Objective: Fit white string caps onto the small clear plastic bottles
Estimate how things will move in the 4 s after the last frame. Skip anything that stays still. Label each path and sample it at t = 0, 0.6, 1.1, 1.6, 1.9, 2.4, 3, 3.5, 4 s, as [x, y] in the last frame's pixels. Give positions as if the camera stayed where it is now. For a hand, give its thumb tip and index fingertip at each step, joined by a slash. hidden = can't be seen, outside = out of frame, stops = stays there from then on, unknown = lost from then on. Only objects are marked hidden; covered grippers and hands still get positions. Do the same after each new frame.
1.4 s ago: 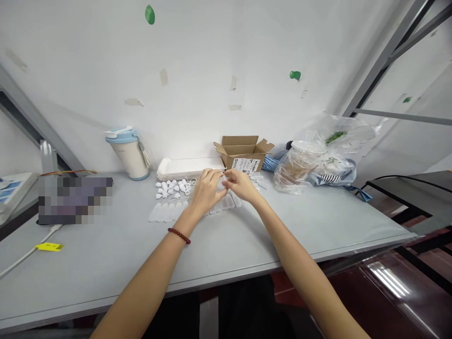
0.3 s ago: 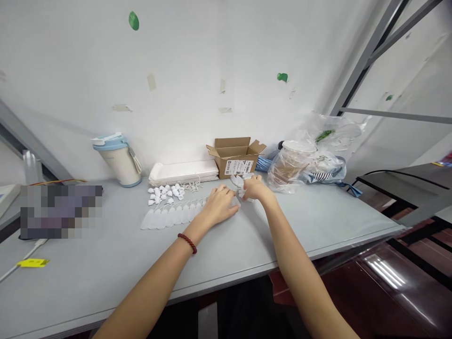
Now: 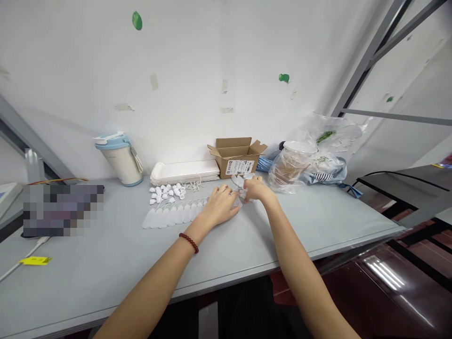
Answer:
small clear plastic bottle: hidden [243, 193] [246, 198] [248, 200] [263, 212] [294, 237] [254, 200] [229, 177] [214, 185]
left hand: [240, 207]/[239, 195] [187, 186]/[192, 184] [197, 186]/[200, 187] [206, 186]/[204, 189] [204, 187]/[205, 191] [201, 191]/[207, 192] [199, 193]/[209, 190] [196, 184]/[202, 175] [207, 178]/[209, 172]
right hand: [245, 204]/[245, 188] [246, 200]/[241, 192] [249, 201]/[245, 196] [249, 197]/[245, 197] [252, 193]/[246, 192] [274, 203]/[271, 202] [244, 177]/[252, 197] [229, 180]/[224, 175] [210, 189]/[209, 173]

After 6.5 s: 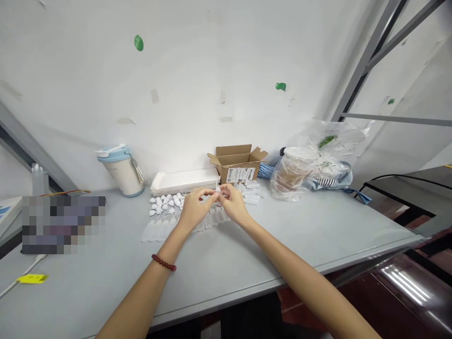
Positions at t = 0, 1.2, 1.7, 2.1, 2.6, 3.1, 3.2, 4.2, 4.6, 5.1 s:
small clear plastic bottle: [219, 196] [162, 253] [133, 270] [132, 269] stops
white string cap: [217, 186] [165, 239] [139, 256] stops
left hand: [217, 195]/[218, 196] [162, 259]/[169, 237] [134, 281]/[143, 257] [136, 280]/[145, 252] [135, 278]/[146, 246] [186, 198]/[193, 196] [192, 198]/[199, 196] [196, 206]/[206, 202] [197, 206]/[208, 203] [192, 200]/[201, 183]
right hand: [214, 194]/[217, 191] [170, 251]/[167, 246] [147, 283]/[137, 277] [149, 285]/[140, 269] [151, 281]/[142, 272] [206, 203]/[199, 202] [225, 190]/[219, 188] [240, 190]/[233, 190] [239, 190]/[235, 192] [235, 188]/[231, 183]

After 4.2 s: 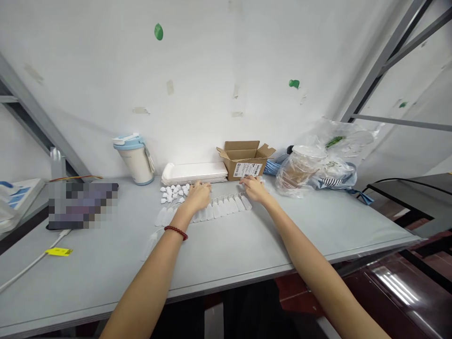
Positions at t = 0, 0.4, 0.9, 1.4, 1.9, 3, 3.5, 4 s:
small clear plastic bottle: hidden hidden [244, 178] [240, 181] [237, 184] [232, 187] [233, 188] [228, 190]
white string cap: hidden hidden hidden [201, 180] [199, 173] [198, 181] [203, 182] [214, 183]
left hand: [204, 197]/[213, 193] [205, 197]/[215, 194] [200, 191]/[209, 176] [204, 186]/[205, 169] [199, 180]/[199, 162] [198, 176]/[197, 171] [202, 179]/[203, 176] [209, 176]/[210, 169]
right hand: [246, 185]/[239, 184] [245, 184]/[241, 186] [243, 181]/[238, 177] [234, 180]/[236, 181] [232, 183]/[232, 182] [228, 188]/[228, 187] [228, 188]/[227, 186] [222, 191]/[224, 188]

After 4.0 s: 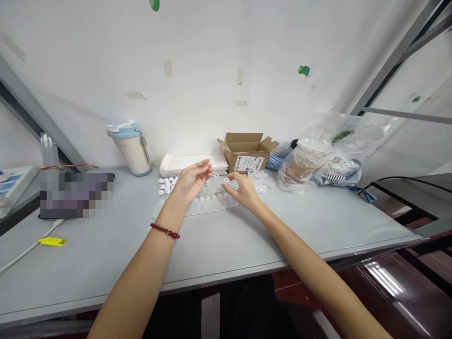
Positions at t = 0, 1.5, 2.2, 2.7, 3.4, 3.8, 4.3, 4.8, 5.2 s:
small clear plastic bottle: [229, 183] [223, 181] [227, 181] [221, 185] [157, 236] [160, 243] [155, 240] stops
white string cap: [214, 175] [218, 175] [227, 173] [222, 177] [161, 226] [165, 229] [160, 227] [157, 225] [157, 224]
left hand: [209, 168]/[210, 161] [224, 176]/[218, 165] [228, 187]/[233, 175] [225, 188]/[228, 177] [158, 248]/[164, 228] [153, 255]/[162, 235] [145, 253]/[154, 221] [146, 250]/[155, 223] [145, 250]/[155, 222]
right hand: [223, 184]/[225, 181] [220, 183]/[219, 177] [225, 179]/[227, 177] [220, 183]/[223, 181] [182, 245]/[184, 233] [161, 258]/[166, 235] [156, 262]/[164, 232] [156, 256]/[160, 231] [153, 256]/[160, 232]

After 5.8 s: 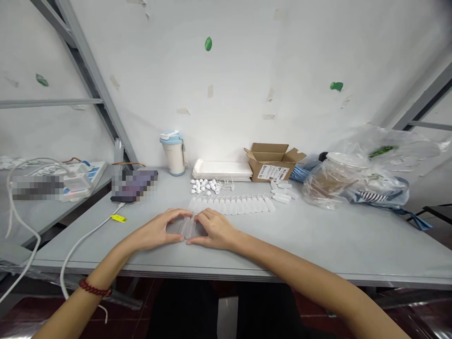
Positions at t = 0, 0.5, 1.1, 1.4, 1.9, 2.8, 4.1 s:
small clear plastic bottle: hidden hidden [276, 188] [276, 189] [275, 189] [240, 196] [244, 193]
white string cap: hidden hidden hidden hidden [222, 176] [236, 189] [241, 187]
left hand: [186, 237]/[193, 216] [190, 203]/[190, 198] [228, 190]/[233, 193] [233, 189]/[235, 193] [223, 176]/[225, 178] [235, 190]/[239, 192] [237, 188]/[244, 187]
right hand: [186, 247]/[194, 224] [234, 185]/[232, 193] [284, 187]/[277, 188] [287, 196]/[280, 193] [282, 199]/[277, 195] [242, 199]/[241, 194] [242, 199]/[241, 182]

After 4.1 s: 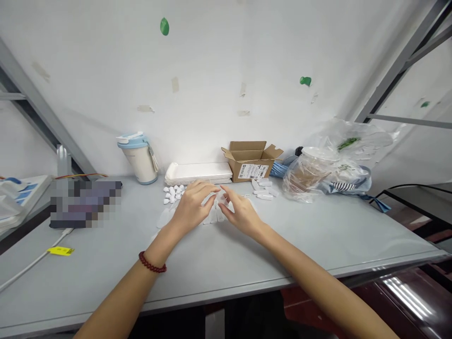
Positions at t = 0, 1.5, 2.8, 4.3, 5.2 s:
small clear plastic bottle: [222, 198] [221, 194] [221, 198] [173, 243] [173, 246]
white string cap: [218, 192] [220, 184] [221, 184] [176, 237] [177, 238]
left hand: [213, 193]/[221, 192] [214, 193]/[219, 193] [222, 205]/[221, 189] [165, 261]/[179, 242] [165, 258]/[179, 243]
right hand: [221, 204]/[218, 186] [221, 200]/[222, 190] [224, 193]/[224, 189] [188, 274]/[175, 254] [187, 275]/[178, 254]

